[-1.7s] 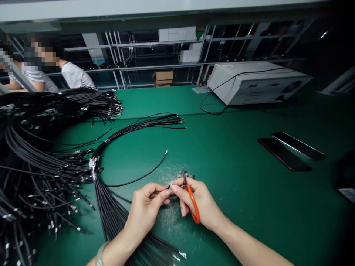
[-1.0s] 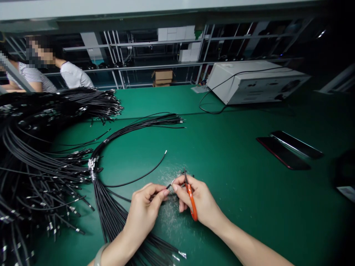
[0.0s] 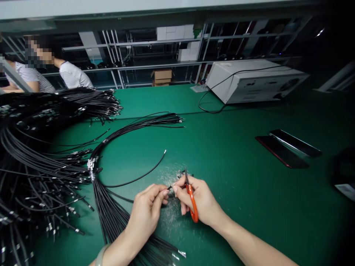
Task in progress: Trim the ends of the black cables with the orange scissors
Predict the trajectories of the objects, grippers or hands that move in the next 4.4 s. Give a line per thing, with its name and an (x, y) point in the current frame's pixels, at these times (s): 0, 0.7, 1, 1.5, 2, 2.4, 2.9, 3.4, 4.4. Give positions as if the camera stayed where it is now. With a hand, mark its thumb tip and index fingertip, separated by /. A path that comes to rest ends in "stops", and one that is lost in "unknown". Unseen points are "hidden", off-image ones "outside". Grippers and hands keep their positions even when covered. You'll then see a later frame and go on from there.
orange scissors: (191, 197) (190, 193) (183, 198) (180, 196) (182, 197) (196, 195) (198, 185) (198, 183) (188, 194)
single black cable: (138, 178) (138, 178) (138, 178) (138, 178) (138, 178) (138, 178) (140, 178) (141, 179) (145, 208)
left hand: (166, 191)/(172, 191) (165, 188)/(167, 189) (165, 187)/(166, 190) (166, 188)/(168, 195) (167, 189)/(168, 196) (175, 222)/(173, 222) (145, 177)/(145, 176) (139, 177)/(139, 180) (168, 194)/(172, 197)
right hand: (172, 189)/(176, 189) (174, 189)/(178, 186) (169, 197)/(177, 191) (170, 192)/(177, 191) (172, 191)/(179, 193) (175, 184)/(180, 189) (181, 174)/(185, 182) (184, 168)/(181, 170) (173, 182)/(176, 190)

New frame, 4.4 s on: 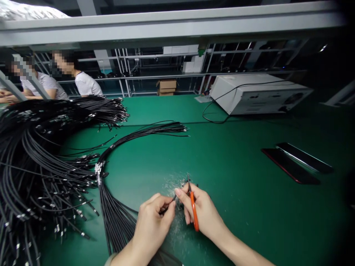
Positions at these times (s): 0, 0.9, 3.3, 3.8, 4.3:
orange scissors: (193, 204) (187, 205) hidden (200, 201) (201, 202)
left hand: (173, 202)/(177, 205) (171, 192)/(170, 196) unknown
right hand: (178, 190)/(180, 199) (175, 201)/(179, 194) unknown

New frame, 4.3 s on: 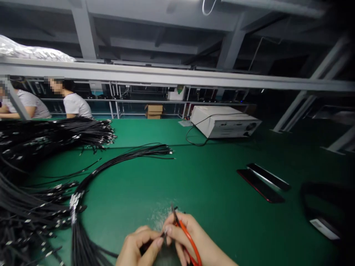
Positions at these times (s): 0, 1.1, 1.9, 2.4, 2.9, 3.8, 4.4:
orange scissors: (185, 232) (170, 238) (169, 239) (170, 238) (171, 241) (181, 235) (184, 235)
single black cable: (139, 253) (133, 252) (129, 249) (130, 252) (131, 250) (131, 249) (134, 249)
right hand: (166, 224)/(166, 229) (163, 224)/(164, 233) (160, 233)/(163, 220) (163, 233)/(167, 230) (163, 234)/(168, 234) (163, 223)/(163, 227) (166, 230)/(167, 236)

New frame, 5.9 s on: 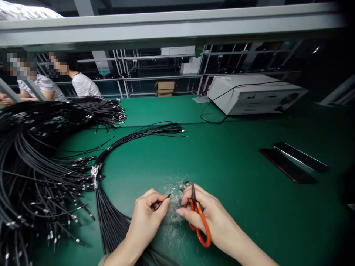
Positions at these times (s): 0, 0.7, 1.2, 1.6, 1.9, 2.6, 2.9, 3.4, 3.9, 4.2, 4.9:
orange scissors: (198, 213) (195, 209) (195, 209) (195, 205) (186, 208) (183, 209) (181, 209) (182, 209) (185, 209) (192, 209) (182, 208)
left hand: (169, 199)/(171, 204) (169, 202)/(172, 204) (170, 204)/(175, 206) (170, 199)/(173, 208) (168, 195)/(170, 205) (169, 194)/(170, 204) (170, 196)/(170, 207) (171, 199)/(170, 211) (172, 200)/(172, 209) (172, 200)/(172, 207) (168, 196)/(173, 206)
right hand: (180, 207)/(184, 204) (176, 197)/(176, 200) (178, 197)/(178, 201) (181, 195)/(181, 199) (174, 204)/(183, 202) (171, 203)/(180, 203) (172, 204)/(179, 205) (175, 202)/(181, 205) (175, 201)/(180, 202) (178, 195)/(174, 194) (177, 198)/(179, 204)

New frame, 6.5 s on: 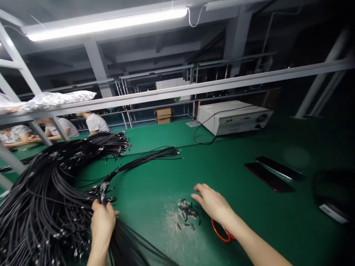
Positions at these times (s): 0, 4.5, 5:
tied bundle of black cables: hidden (20, 166) (51, 167)
left hand: (110, 199)/(100, 199) (38, 163)/(34, 161) unknown

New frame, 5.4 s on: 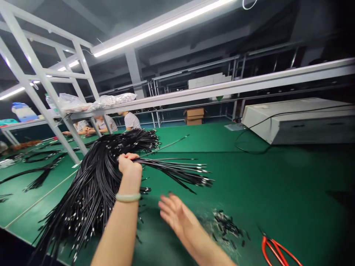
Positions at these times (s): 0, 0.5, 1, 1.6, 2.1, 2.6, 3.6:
tied bundle of black cables: (126, 159) (147, 189) (147, 201) (144, 214) (139, 203) (141, 200) (146, 200)
left hand: (123, 148)/(125, 147) (144, 179)/(149, 179) (149, 175)/(149, 175) (152, 185)/(151, 176) (164, 186)/(163, 181) unknown
right hand: (182, 204)/(167, 194) (223, 149)/(222, 154) (228, 171)/(226, 172) (207, 183)/(204, 190) (192, 190)/(189, 194) (230, 194)/(227, 203) (236, 198)/(239, 208)

